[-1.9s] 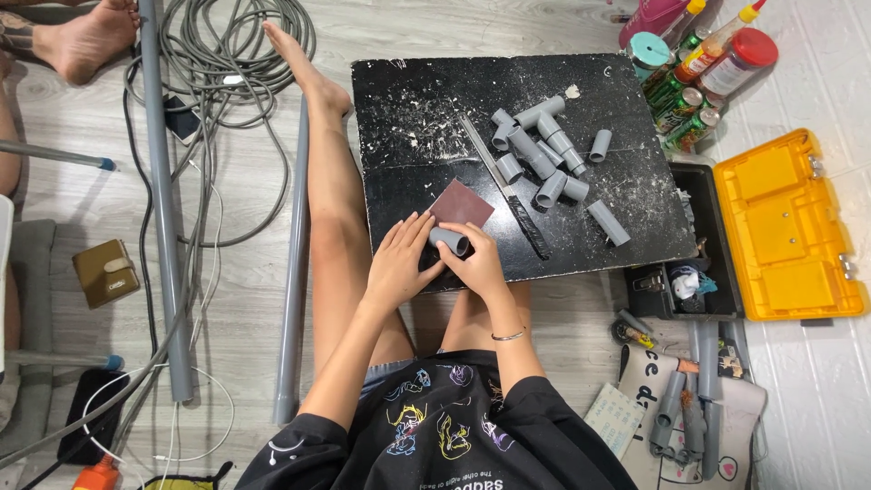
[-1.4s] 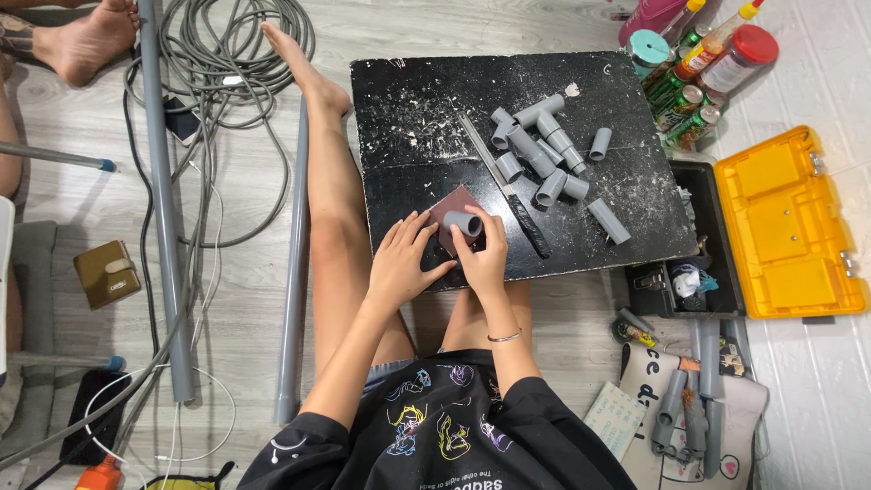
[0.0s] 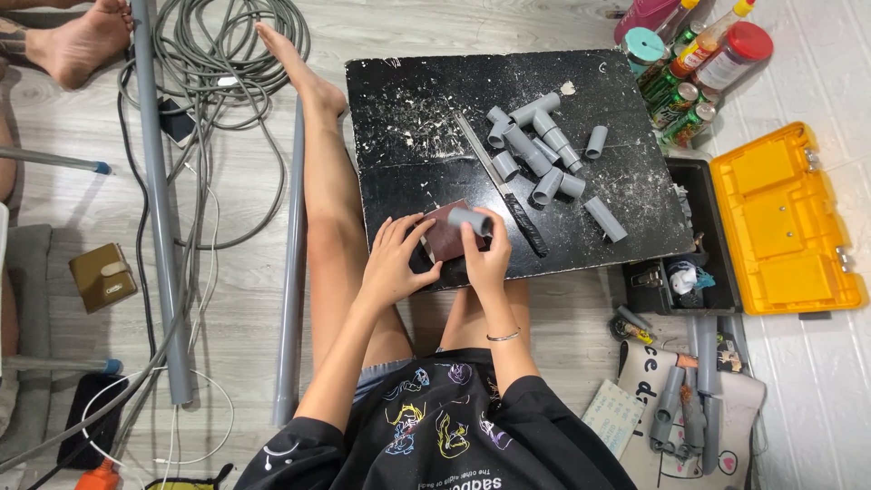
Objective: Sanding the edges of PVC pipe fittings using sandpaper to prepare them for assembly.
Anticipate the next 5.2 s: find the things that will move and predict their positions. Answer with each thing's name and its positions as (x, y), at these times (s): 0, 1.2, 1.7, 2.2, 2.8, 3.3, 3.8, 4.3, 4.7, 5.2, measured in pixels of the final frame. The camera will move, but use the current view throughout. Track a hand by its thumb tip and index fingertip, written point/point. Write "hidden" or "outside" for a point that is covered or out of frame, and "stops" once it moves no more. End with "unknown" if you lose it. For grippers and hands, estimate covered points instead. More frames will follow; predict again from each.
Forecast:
reddish-brown sandpaper piece: (446, 230) (441, 238) (450, 231) (438, 228) (433, 223) (424, 213) (435, 217) stops
short grey PVC pipe piece: (470, 220) (452, 220) (481, 214) (466, 223) (458, 229) (449, 233) (452, 221) (445, 224) stops
left hand: (440, 267)/(433, 222) (441, 270)/(430, 224) (446, 264)/(435, 223) (441, 263)/(424, 212) (439, 261)/(427, 223) (406, 244)/(400, 201) (412, 239)/(416, 204) (416, 242)/(415, 212) stops
right hand: (464, 223)/(477, 208) (442, 228)/(457, 212) (473, 219)/(485, 208) (463, 225)/(472, 215) (451, 230)/(459, 219) (442, 242)/(455, 227) (449, 230)/(458, 211) (442, 236)/(449, 213) (435, 235)/(441, 213) (436, 229)/(437, 210)

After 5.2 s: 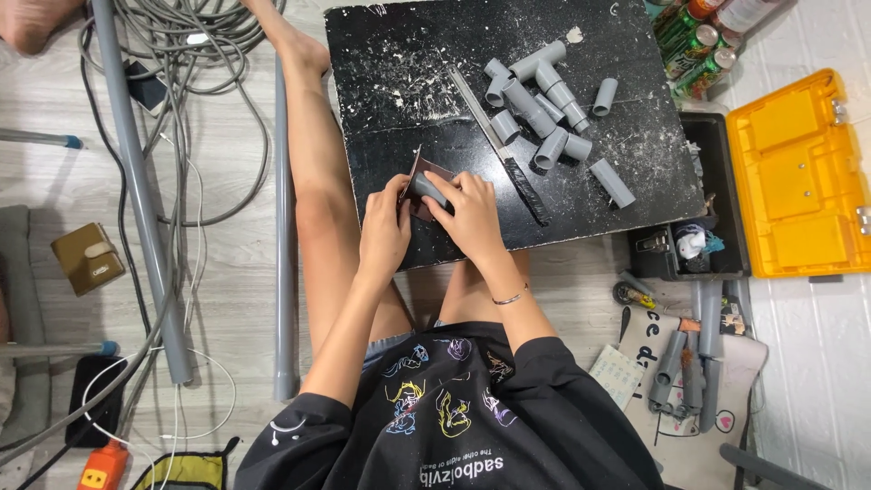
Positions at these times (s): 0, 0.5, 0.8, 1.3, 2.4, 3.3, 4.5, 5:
reddish-brown sandpaper piece: (425, 180) (423, 180) (426, 184) (419, 178) (421, 180) (415, 182) (420, 213) (420, 217)
short grey PVC pipe piece: (431, 191) (437, 196) (455, 204) (433, 190) (429, 190) (461, 163) hidden hidden
left hand: (402, 205)/(408, 177) (403, 204)/(405, 179) (403, 203)/(405, 177) (402, 204)/(399, 173) (401, 204)/(403, 173) (397, 203)/(393, 174) (392, 215)/(397, 221) (389, 219)/(401, 221)
right hand: (426, 197)/(427, 177) (433, 207)/(435, 184) (452, 217)/(454, 192) (432, 198)/(439, 170) (426, 200)/(432, 179) (459, 176)/(464, 153) (493, 439)/(503, 449) (537, 467)/(541, 441)

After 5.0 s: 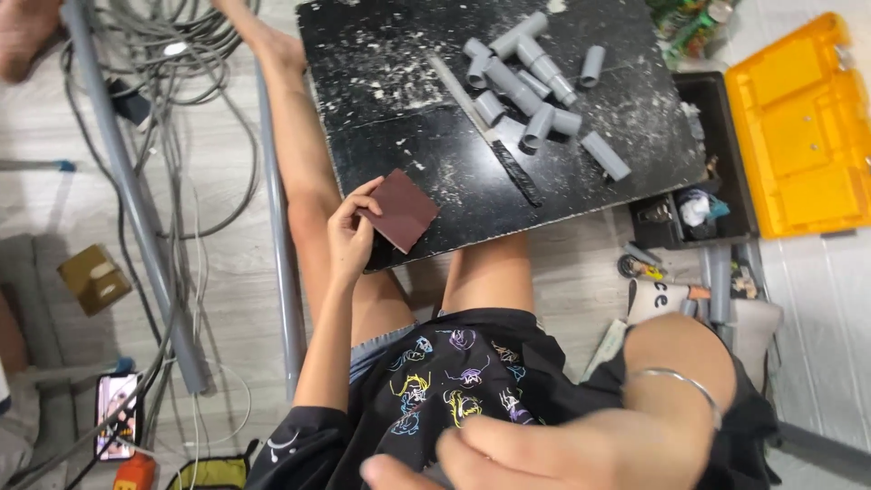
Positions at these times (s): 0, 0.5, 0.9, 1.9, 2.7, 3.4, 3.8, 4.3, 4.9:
reddish-brown sandpaper piece: (400, 210) (396, 210) (400, 205) (412, 202) (376, 176) (385, 174) (381, 174) (395, 196) (395, 192)
short grey PVC pipe piece: hidden hidden (472, 120) (448, 164) (444, 167) (448, 171) (452, 163) (442, 162) (442, 162)
left hand: (368, 216)/(381, 216) (365, 213)/(376, 216) (367, 203)/(372, 207) (411, 203)/(395, 187) (360, 182)/(354, 157) (371, 199)/(385, 165) (360, 193)/(371, 161) (375, 202)/(393, 179) (393, 199)/(382, 171)
right hand: (512, 469)/(508, 447) (481, 443)/(461, 383) (453, 142)/(477, 106) (446, 170)/(451, 147) (441, 173)/(449, 147) (435, 177)/(442, 146) (429, 170)/(455, 140) (411, 203)/(399, 171) (407, 205)/(403, 175)

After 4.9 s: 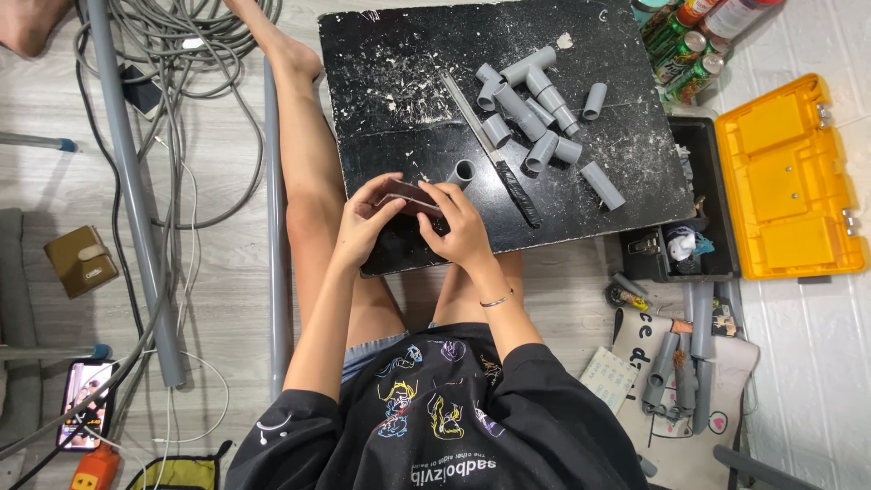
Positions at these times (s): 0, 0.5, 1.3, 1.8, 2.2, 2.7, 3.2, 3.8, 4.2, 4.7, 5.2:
reddish-brown sandpaper piece: (408, 199) (413, 206) (419, 207) (410, 213) (408, 206) (409, 215) (410, 210) (408, 214) (401, 228) (409, 250) (413, 255)
left hand: (405, 205)/(399, 178) (401, 200)/(402, 181) (413, 210)/(413, 184) (384, 282)/(364, 253) (366, 369)/(367, 343) (398, 257)/(373, 242) (417, 215)/(415, 236) (407, 210)/(409, 242) (398, 212)/(395, 247) (405, 220)/(399, 254) (407, 219)/(401, 255)
right hand: (418, 213)/(419, 184) (423, 205)/(421, 195) (424, 207)/(426, 204) (421, 209)/(423, 210) (422, 206)/(424, 205) (425, 208)/(427, 214) (426, 207)/(425, 212) (421, 210)/(421, 215) (411, 219)/(413, 236) (415, 218)/(424, 245) (414, 216)/(413, 242)

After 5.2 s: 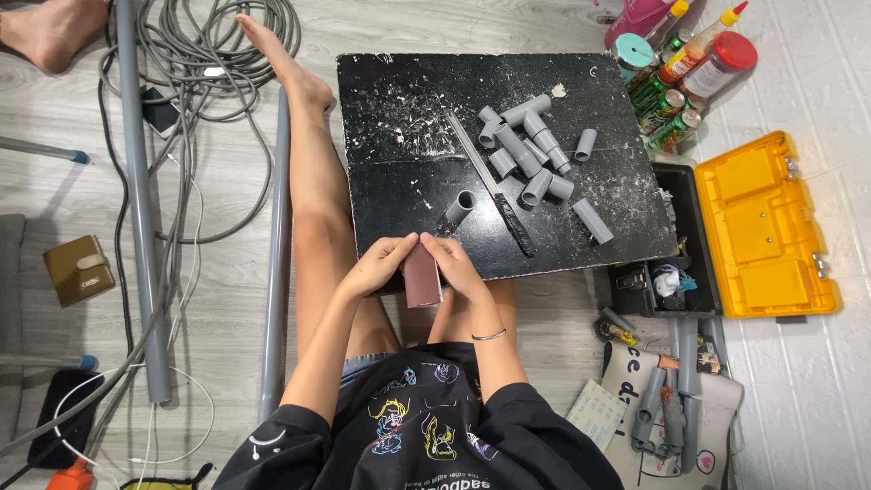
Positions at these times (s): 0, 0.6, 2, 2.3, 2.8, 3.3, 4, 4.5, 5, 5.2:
reddish-brown sandpaper piece: (422, 272) (426, 264) (427, 254) (418, 254) (401, 232) (405, 235) (400, 239) (389, 233) (394, 252) (397, 254)
left hand: (419, 238)/(411, 271) (429, 259)/(408, 285) (430, 259)/(423, 270) (435, 269)/(435, 250) (416, 243)/(411, 218) (424, 247)/(412, 223) (409, 242)/(409, 205) (409, 243)/(390, 204) (415, 258)/(389, 215) (417, 260)/(393, 216)
right hand: (425, 236)/(422, 261) (443, 227)/(431, 251) (452, 221)/(434, 234) (439, 227)/(432, 254) (441, 222)/(442, 253) (442, 225)/(442, 253) (434, 229)/(431, 249) (452, 285)/(431, 248) (436, 280)/(424, 269) (437, 278)/(431, 275)

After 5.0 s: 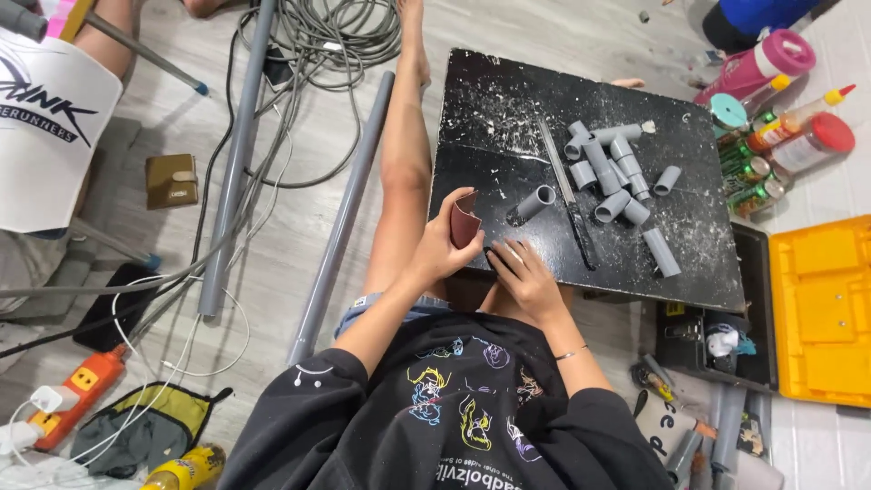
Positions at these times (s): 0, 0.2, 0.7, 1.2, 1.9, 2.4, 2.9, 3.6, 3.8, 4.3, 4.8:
reddish-brown sandpaper piece: (464, 225) (466, 227) (469, 221) (467, 224) (488, 220) (489, 223) (491, 223) (491, 223) (489, 221) (488, 218) (479, 223)
short grey PVC pipe piece: (532, 204) (532, 204) (532, 204) (532, 205) (535, 206) (545, 203) (538, 208) (514, 218) (513, 218) (511, 215) (503, 215)
left hand: (482, 236)/(470, 187) (484, 239)/(473, 190) (474, 237)/(468, 189) (463, 222)/(468, 187) (497, 247)/(493, 212) (498, 246)/(493, 213) (497, 246)/(493, 213) (497, 246)/(493, 212) (496, 246)/(492, 212) (495, 244)/(491, 209) (489, 247)/(478, 206)
right hand: (494, 267)/(486, 252) (494, 265)/(489, 261) (493, 271)/(500, 244) (517, 205)/(541, 182) (516, 199)/(543, 190) (538, 196)/(561, 184) (528, 206)/(558, 183) (507, 211)/(521, 190) (505, 212)/(519, 191) (506, 210)/(518, 187) (491, 220)/(502, 194)

